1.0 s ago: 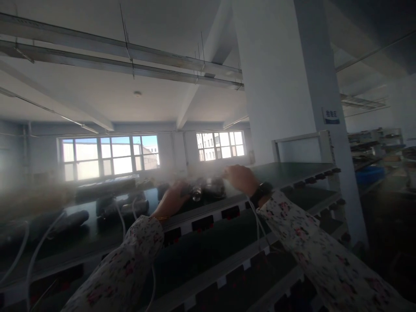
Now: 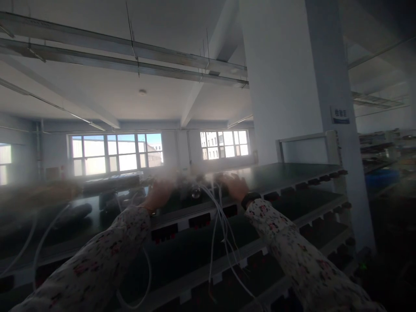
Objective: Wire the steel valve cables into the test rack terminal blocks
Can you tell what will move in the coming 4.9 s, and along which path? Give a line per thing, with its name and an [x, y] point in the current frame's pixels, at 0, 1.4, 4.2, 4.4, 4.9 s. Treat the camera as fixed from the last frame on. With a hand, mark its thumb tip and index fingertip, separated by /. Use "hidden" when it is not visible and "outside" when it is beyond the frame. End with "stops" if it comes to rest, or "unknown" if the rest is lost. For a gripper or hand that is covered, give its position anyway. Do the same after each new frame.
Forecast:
steel valve with white cable: [194, 188] [190, 192] [185, 188] [186, 188] [190, 187]
steel valve with white cable: [222, 183] [226, 181] [234, 178] [241, 179] [240, 179]
left hand: [174, 190]/[178, 183] [198, 195]/[197, 188] [184, 187]/[184, 183] stops

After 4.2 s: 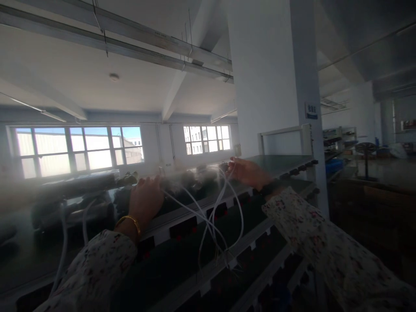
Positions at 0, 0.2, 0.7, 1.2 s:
steel valve with white cable: [162, 187] [164, 187] [169, 186] [169, 194]
steel valve with white cable: [222, 172] [229, 172] [230, 173] [237, 178]
right hand: [233, 160]/[227, 166] [247, 162]/[244, 165] [209, 187]/[209, 177] outside

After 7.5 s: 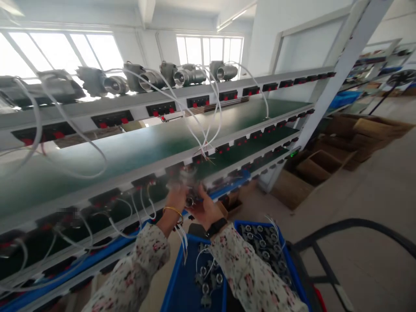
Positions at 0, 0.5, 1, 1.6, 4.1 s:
steel valve with white cable: [187, 177] [186, 172] [186, 168] [178, 171] hidden
steel valve with white cable: [194, 198] [201, 177] [206, 162] [202, 163] hidden

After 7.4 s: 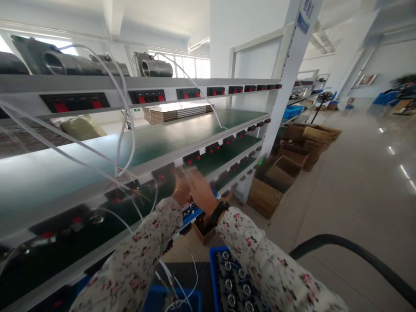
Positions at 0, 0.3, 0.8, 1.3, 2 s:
steel valve with white cable: hidden hidden [186, 173] [181, 165] hidden
steel valve with white cable: [191, 176] [194, 171] [201, 170] [199, 165] hidden
right hand: [189, 178]/[183, 177] [195, 169]/[193, 174] [199, 174]/[200, 168] [195, 172]/[190, 164] outside

